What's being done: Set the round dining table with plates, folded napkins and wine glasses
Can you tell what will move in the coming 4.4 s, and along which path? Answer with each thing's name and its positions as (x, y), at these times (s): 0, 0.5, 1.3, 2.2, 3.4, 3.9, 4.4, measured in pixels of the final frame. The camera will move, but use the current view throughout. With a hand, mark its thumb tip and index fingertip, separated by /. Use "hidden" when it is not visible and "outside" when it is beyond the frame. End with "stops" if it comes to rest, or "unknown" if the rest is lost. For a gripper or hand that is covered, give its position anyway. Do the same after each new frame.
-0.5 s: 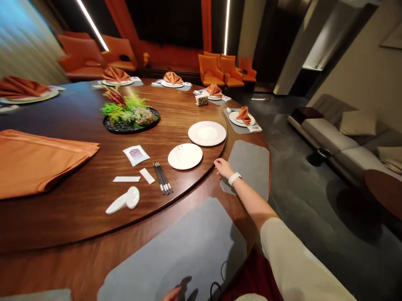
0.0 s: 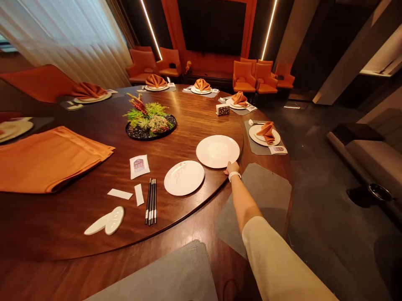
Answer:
large white plate: (218, 151) (239, 173) (260, 204) stops
large white plate: hidden (216, 152) (216, 152) (216, 152) outside outside outside
right hand: (227, 161)/(228, 163) (254, 189)/(255, 187) (275, 225)/(277, 224) (278, 227)/(279, 239) outside/(199, 287) outside (190, 190)/(193, 187)

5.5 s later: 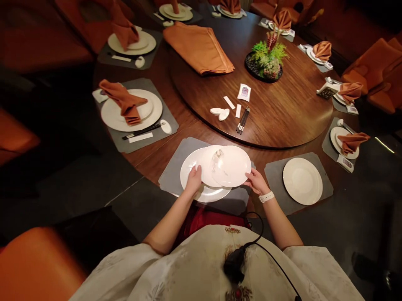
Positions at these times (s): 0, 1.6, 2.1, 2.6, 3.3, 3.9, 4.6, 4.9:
small patterned white plate: (231, 166) (235, 188) (304, 182) (299, 183) (305, 179) stops
small patterned white plate: (215, 166) (207, 171) stops
white ceramic chopstick rest: (224, 115) (224, 115) (224, 115) (224, 115) (226, 113) (246, 154) (245, 170) (245, 170)
left hand: (202, 163)/(203, 164) (231, 167)/(229, 171) (273, 176)/(271, 175) (276, 174)/(271, 173) (232, 120)/(223, 109) (246, 157)/(245, 148) (243, 148)/(242, 142) (240, 133)/(238, 131)
right hand: (244, 174)/(245, 169) (257, 189)/(256, 187) (309, 194)/(310, 197) (309, 192)/(307, 190) (318, 182)/(316, 184) (270, 144)/(267, 145) (243, 129)/(242, 129) (246, 126)/(246, 125)

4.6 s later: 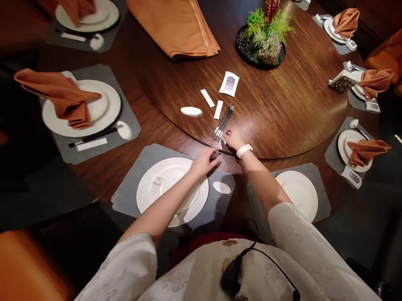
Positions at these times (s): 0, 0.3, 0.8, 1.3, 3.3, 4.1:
pair of black chopsticks: (225, 123) (226, 124) (227, 136) (220, 193) (208, 207) (208, 207)
printed wet wipe packet: (229, 84) (229, 84) (229, 84) (229, 84) (232, 77) (160, 213)
left hand: (220, 161)/(221, 153) (220, 140)/(218, 136) (217, 151)/(217, 150) (212, 220)/(209, 217) (183, 221)/(187, 222) (166, 220)/(162, 195)
right hand: (223, 135)/(224, 134) (227, 131)/(228, 129) (235, 162)/(235, 162) (213, 191)/(214, 195) (238, 82)/(236, 83) (152, 202)/(156, 199)

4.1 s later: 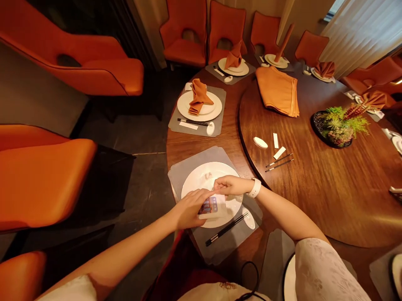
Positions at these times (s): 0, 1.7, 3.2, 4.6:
white ceramic chopstick rest: (261, 142) (261, 142) (261, 142) (256, 158)
pair of black chopsticks: (280, 162) (280, 162) (280, 162) (275, 147)
printed wet wipe packet: (211, 206) (183, 170) stops
slim white paper sachet: (280, 153) (284, 162) (227, 235) (227, 235)
right hand: (214, 193)/(217, 192) (280, 169)/(280, 166) (246, 228)/(249, 224) (270, 156)/(272, 156)

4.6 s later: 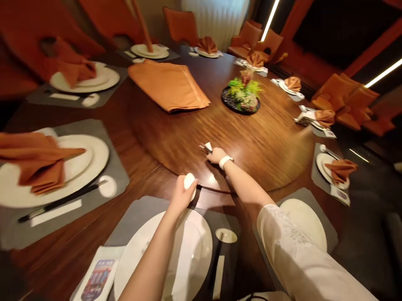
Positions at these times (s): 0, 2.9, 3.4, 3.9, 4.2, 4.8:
white ceramic chopstick rest: (189, 180) (305, 197) stops
pair of black chopsticks: (205, 149) hidden (341, 221) (340, 217) (339, 216) (336, 219)
slim white paper sachet: (209, 147) hidden (327, 214) (320, 209) (319, 209) (321, 182)
left hand: (198, 180)/(191, 181) (280, 251)/(277, 249) (288, 242)/(282, 243) (337, 228)/(330, 226) (332, 225)/(322, 223) (324, 229)/(320, 229)

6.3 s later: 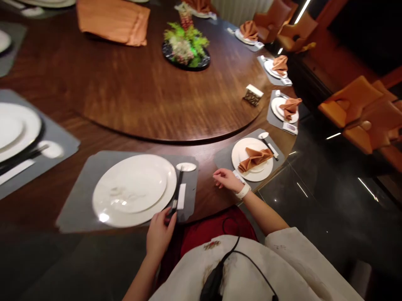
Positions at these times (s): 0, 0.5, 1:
pair of black chopsticks: (176, 194) (238, 147) (238, 147)
right hand: (213, 177)/(214, 176) (288, 132)/(290, 127) (283, 138)/(288, 131)

